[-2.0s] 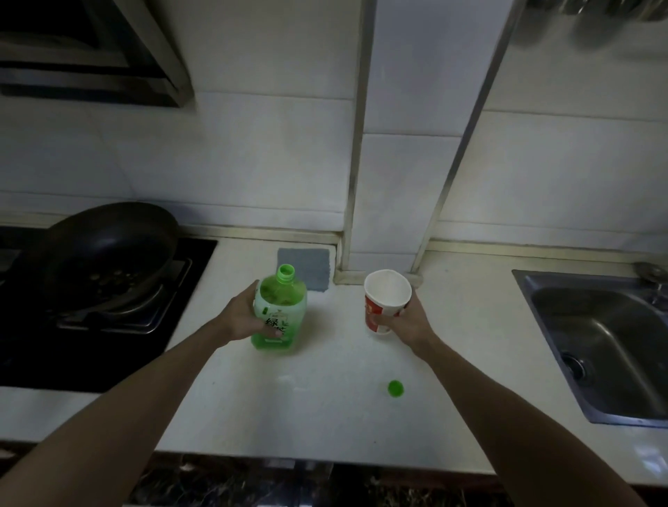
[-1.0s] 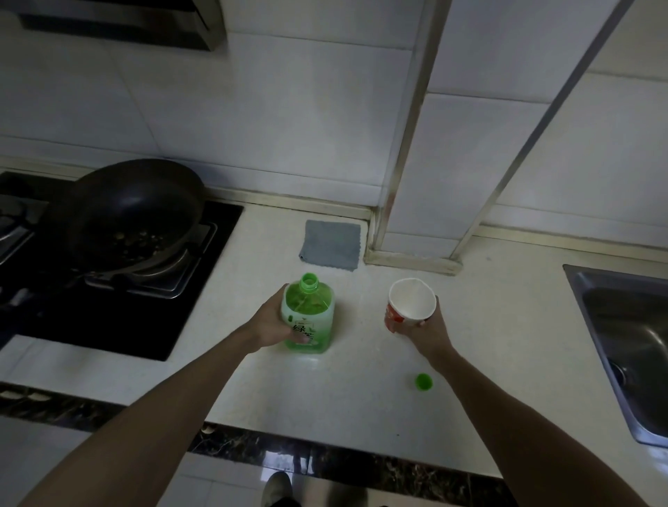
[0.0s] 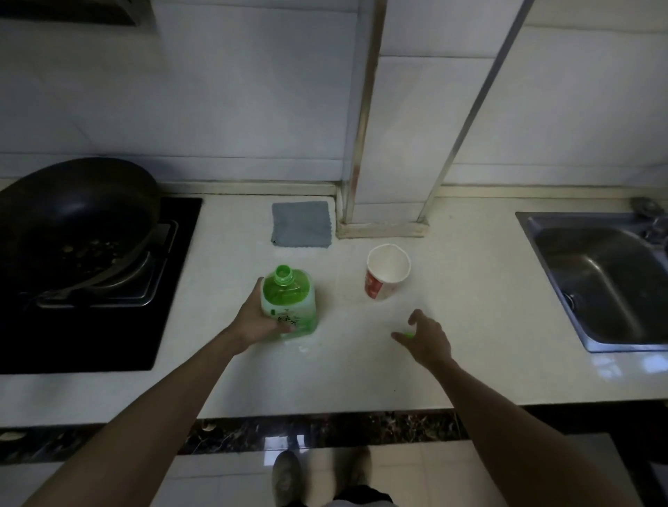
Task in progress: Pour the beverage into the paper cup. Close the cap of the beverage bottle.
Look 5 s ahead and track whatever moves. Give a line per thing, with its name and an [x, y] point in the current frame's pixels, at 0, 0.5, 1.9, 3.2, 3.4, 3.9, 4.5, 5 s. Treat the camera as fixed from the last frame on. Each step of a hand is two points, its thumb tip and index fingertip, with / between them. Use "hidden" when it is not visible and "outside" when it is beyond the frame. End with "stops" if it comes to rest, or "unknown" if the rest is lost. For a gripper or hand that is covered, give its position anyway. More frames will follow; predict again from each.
green bottle cap: [409, 336] [383, 319] [281, 276] [283, 277] [281, 275] [282, 277] [284, 276] [297, 276]
right hand: [392, 333]/[410, 324] [373, 321]/[379, 317] [279, 281]/[271, 271] [280, 287]/[275, 269] [265, 275]/[292, 270] [280, 280]/[275, 261] [266, 274]/[300, 273] [272, 306]/[292, 262]

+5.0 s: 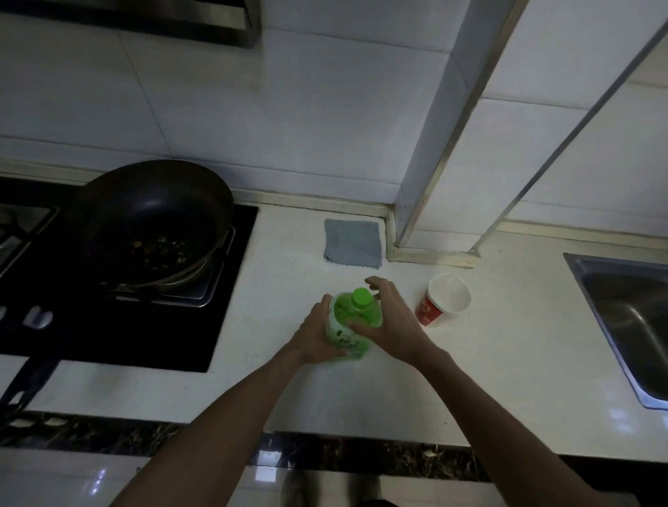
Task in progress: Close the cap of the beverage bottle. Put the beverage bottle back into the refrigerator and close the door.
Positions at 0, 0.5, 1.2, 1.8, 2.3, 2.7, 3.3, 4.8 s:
green tea bottle: [353, 325] [359, 327] [302, 200] hidden hidden hidden hidden hidden
green bottle cap: [361, 297] [358, 294] [286, 105] hidden hidden hidden hidden hidden
left hand: [356, 355]/[339, 309] [357, 357]/[344, 307] [200, 220]/[252, 233] outside unknown
right hand: [345, 326]/[363, 283] [344, 337]/[354, 292] [280, 205]/[270, 129] outside unknown

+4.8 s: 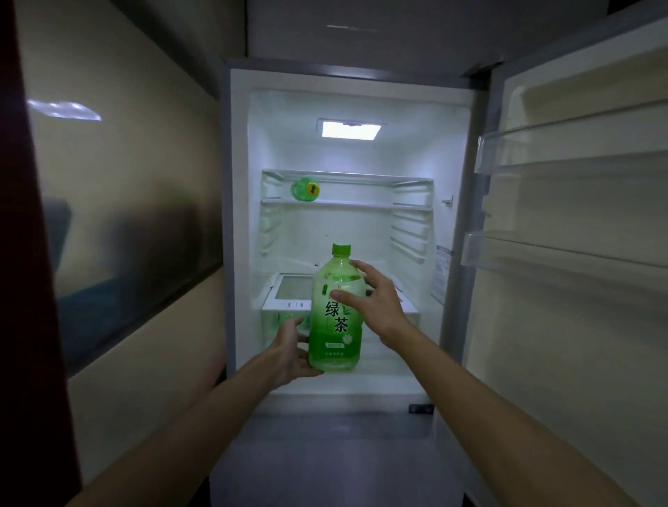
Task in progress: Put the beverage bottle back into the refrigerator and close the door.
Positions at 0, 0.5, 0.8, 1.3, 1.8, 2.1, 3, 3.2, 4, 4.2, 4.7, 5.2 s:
green tea bottle: [337, 313] [324, 274] [319, 263] [320, 256] stops
green bottle cap: [341, 250] [331, 228] [325, 221] [322, 218] [324, 221] stops
left hand: [306, 319]/[321, 342] [288, 287]/[301, 298] [287, 273]/[302, 284] [295, 259]/[305, 267] [298, 262]/[310, 271] [303, 260]/[314, 268] [310, 305]/[297, 301] [304, 309]/[290, 300] [272, 410]/[251, 399] [278, 426]/[253, 412] outside/[332, 491] outside
right hand: [333, 296]/[347, 262] [324, 263]/[335, 239] [317, 249]/[330, 230] [319, 246]/[330, 228] [320, 246]/[330, 231] [315, 247]/[334, 228] [338, 300]/[344, 291] [347, 308]/[351, 301] [357, 408]/[366, 380] [372, 425]/[379, 392] outside/[481, 446] outside

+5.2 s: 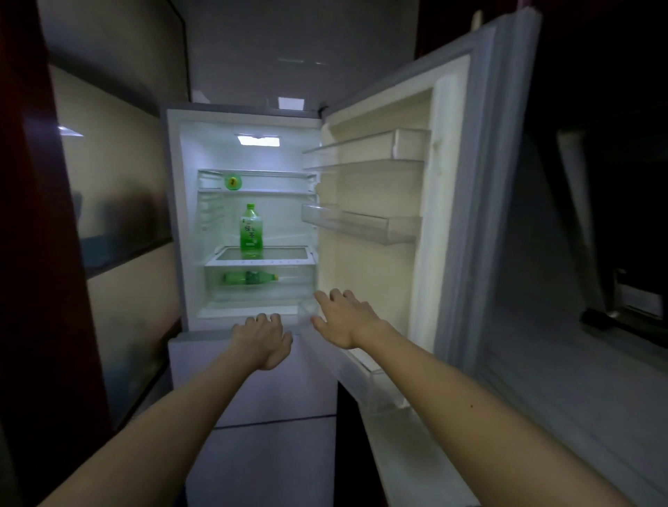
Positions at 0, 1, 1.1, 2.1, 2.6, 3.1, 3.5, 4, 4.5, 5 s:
upper refrigerator door: [407, 225] [407, 225] [407, 225] [388, 235] [332, 237] [287, 219] [278, 214] [274, 220] [275, 211] [272, 209]
left hand: [288, 330]/[270, 326] [461, 318]/[431, 284] [464, 314]/[433, 280] [452, 297]/[413, 254] [348, 285]/[298, 255] [234, 276]/[188, 261] [180, 257]/[156, 254] [154, 243]/[142, 247] [150, 234]/[153, 233] [157, 229]/[166, 233]
right hand: [314, 315]/[319, 295] [528, 296]/[529, 265] [530, 289]/[531, 255] [466, 193]/[494, 153] [339, 196]/[372, 143] [187, 205]/[217, 141] [138, 204]/[159, 148] [121, 204]/[132, 158] [128, 206]/[134, 172] [142, 204]/[145, 175]

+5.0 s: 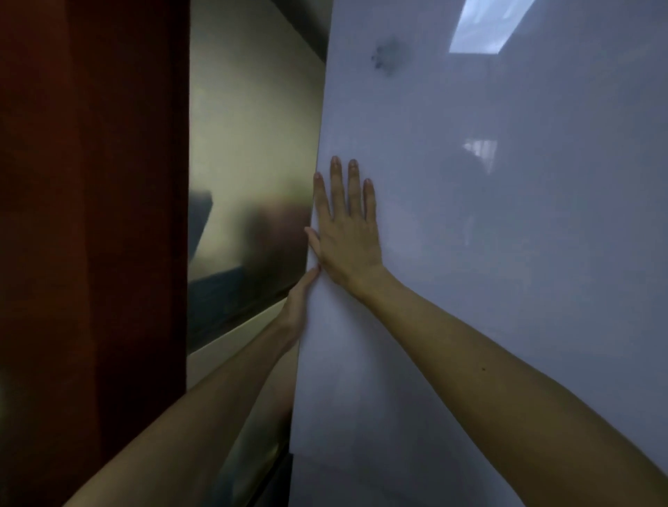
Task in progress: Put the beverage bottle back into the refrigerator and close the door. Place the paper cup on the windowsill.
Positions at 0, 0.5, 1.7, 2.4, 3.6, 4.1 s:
upper refrigerator door: [491, 246] [476, 254] [499, 256] [499, 256] hidden hidden
left hand: [322, 268]/[332, 274] [324, 264]/[335, 268] [410, 478]/[378, 416] unknown
right hand: [308, 223]/[323, 171] [312, 221]/[329, 173] [519, 500]/[545, 412] unknown

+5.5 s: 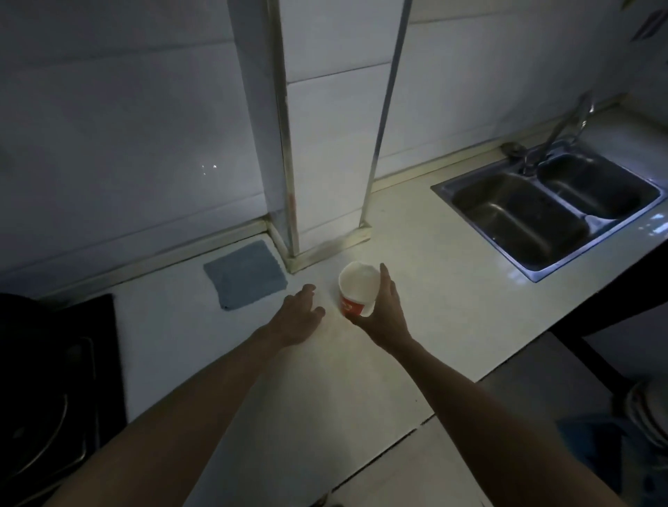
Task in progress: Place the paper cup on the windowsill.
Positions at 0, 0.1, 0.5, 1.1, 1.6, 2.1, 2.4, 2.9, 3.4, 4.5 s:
red and white paper cup: [358, 290] [358, 289] [369, 271] [519, 202] outside outside outside outside outside outside
left hand: [321, 308]/[314, 289] [323, 305]/[317, 287] [332, 265]/[335, 273] [486, 201]/[489, 220] outside outside outside outside outside outside
right hand: [335, 313]/[377, 265] [334, 304]/[377, 262] [344, 277]/[376, 246] [492, 206]/[556, 164] outside outside outside outside outside outside

